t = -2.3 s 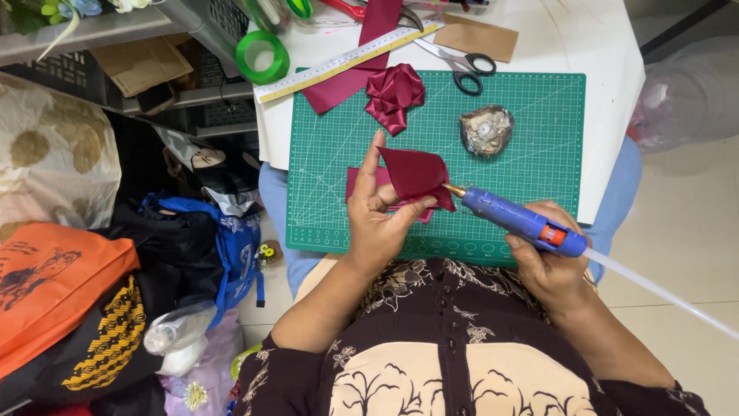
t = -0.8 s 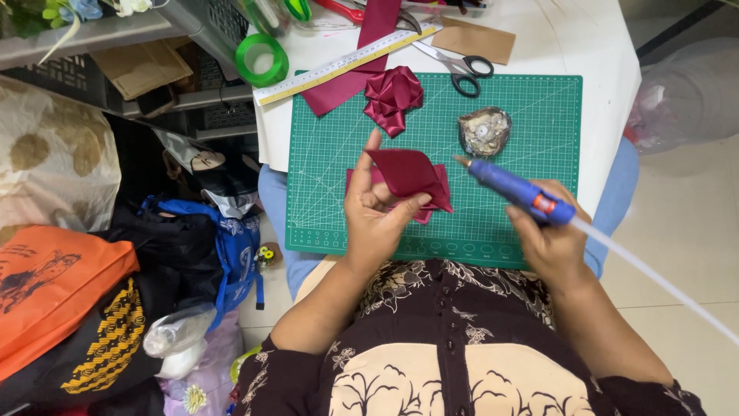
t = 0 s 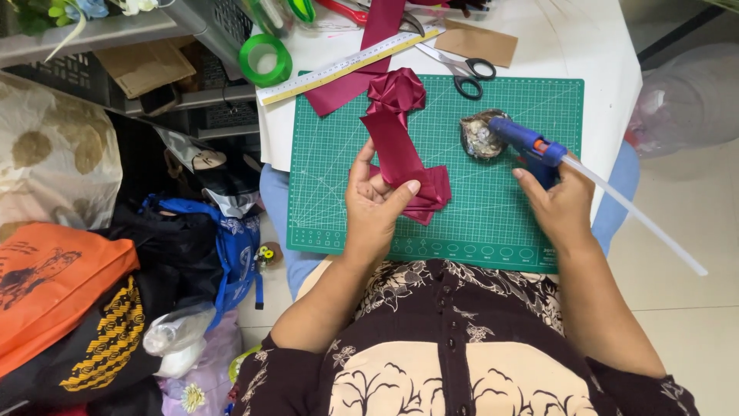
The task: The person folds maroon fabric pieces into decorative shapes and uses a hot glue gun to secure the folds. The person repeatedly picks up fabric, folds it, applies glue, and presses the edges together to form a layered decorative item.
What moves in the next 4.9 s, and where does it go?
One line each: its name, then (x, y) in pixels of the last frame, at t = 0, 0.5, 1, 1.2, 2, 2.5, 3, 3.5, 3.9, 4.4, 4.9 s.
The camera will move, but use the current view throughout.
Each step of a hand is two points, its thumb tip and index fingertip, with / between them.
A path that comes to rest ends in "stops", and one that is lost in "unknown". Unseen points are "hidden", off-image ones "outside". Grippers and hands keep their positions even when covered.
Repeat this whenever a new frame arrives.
maroon satin ribbon piece: (396, 153) (415, 160) (438, 173) (439, 175) (438, 174) (458, 187) (439, 186) (443, 195) (438, 197) (434, 197) (443, 215)
left hand: (416, 186)/(376, 140) (429, 194)/(389, 141) (450, 207)/(409, 143) (449, 208)/(410, 145) (447, 207)/(414, 146) (446, 214)/(441, 169) (428, 180)/(434, 176) (433, 189)/(438, 187) (426, 190)/(431, 190) (423, 190)/(428, 197) (436, 205)/(442, 204)
right hand: (516, 168)/(537, 153) (497, 199)/(502, 182) (455, 201)/(461, 161) (458, 200)/(465, 163) (472, 194)/(475, 153) (472, 177)/(476, 170) (513, 189)/(522, 190) (496, 190)/(498, 178) (523, 181)/(532, 189) (549, 178)/(576, 181) (456, 196)/(454, 179)

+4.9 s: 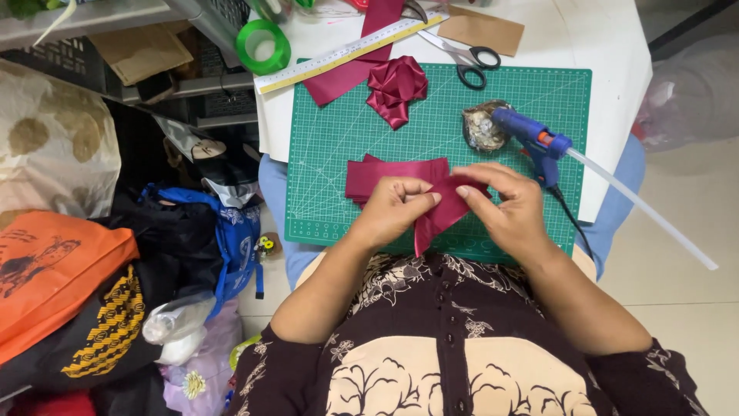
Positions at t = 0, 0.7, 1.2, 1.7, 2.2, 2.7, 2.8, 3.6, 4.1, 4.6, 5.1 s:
maroon satin ribbon piece: (442, 208) (429, 206) (428, 201) (434, 197) (432, 199) (433, 200) (432, 200) (434, 207) (437, 206) (443, 196) (446, 197)
left hand: (436, 198)/(442, 196) (435, 189)/(447, 180) (447, 202)/(449, 181) (445, 201)/(444, 168) (448, 208)/(447, 168) (445, 202)/(442, 163) (446, 204)/(443, 162) (440, 205)/(439, 163) (440, 196)/(432, 155) (441, 187)/(431, 151) (444, 185)/(448, 158)
right hand: (457, 188)/(455, 171) (458, 200)/(443, 195) (457, 218)/(441, 196) (473, 191)/(465, 177) (458, 198)/(460, 177) (460, 199)/(461, 177) (459, 199)/(461, 177) (461, 200)/(461, 178) (458, 200)/(464, 166) (447, 203)/(456, 167) (454, 194)/(474, 163)

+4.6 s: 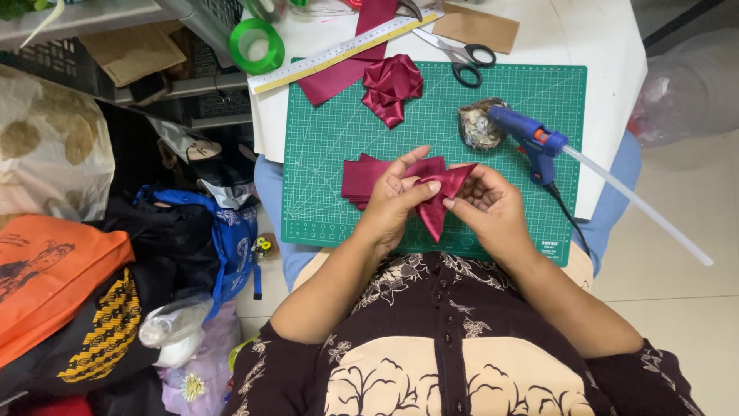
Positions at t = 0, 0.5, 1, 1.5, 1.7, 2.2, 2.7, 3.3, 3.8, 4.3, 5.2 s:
blue hot glue gun: (530, 132) (530, 132) (530, 132) (530, 132) (530, 132) (537, 194) (509, 215) (500, 212) (500, 211) (503, 209) (529, 140)
maroon satin ribbon piece: (439, 195) (442, 196) (440, 198) (425, 186) (423, 187) (418, 185) stops
left hand: (437, 186)/(427, 150) (439, 185)/(444, 157) (439, 187)/(445, 163) (423, 176)/(430, 152) (419, 175)/(427, 152) (412, 173)/(421, 151) (417, 174)/(425, 151) (417, 173)/(424, 151) (416, 174)/(424, 152) stops
right hand: (443, 202)/(452, 166) (450, 193)/(469, 161) (448, 198)/(468, 162) (594, 190)/(569, 206) (522, 172)/(570, 133) (523, 209)/(524, 192) (498, 225)/(502, 209) (491, 221)/(500, 211) (493, 220)/(501, 210) (496, 218)/(504, 209) (514, 161)/(534, 148)

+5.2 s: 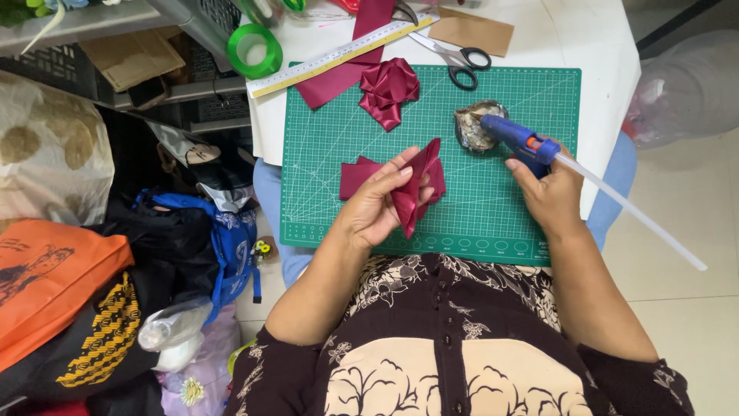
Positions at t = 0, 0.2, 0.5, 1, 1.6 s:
maroon satin ribbon piece: (415, 186) (418, 184) (422, 185) (438, 189) (434, 186)
left hand: (409, 173)/(417, 151) (408, 174)/(399, 147) (417, 174)/(393, 136) (437, 191)/(409, 144) (437, 189)/(408, 142)
right hand: (511, 161)/(531, 148) (510, 169)/(536, 150) (493, 213)/(494, 199) (444, 188)/(447, 193) (445, 193)/(446, 191)

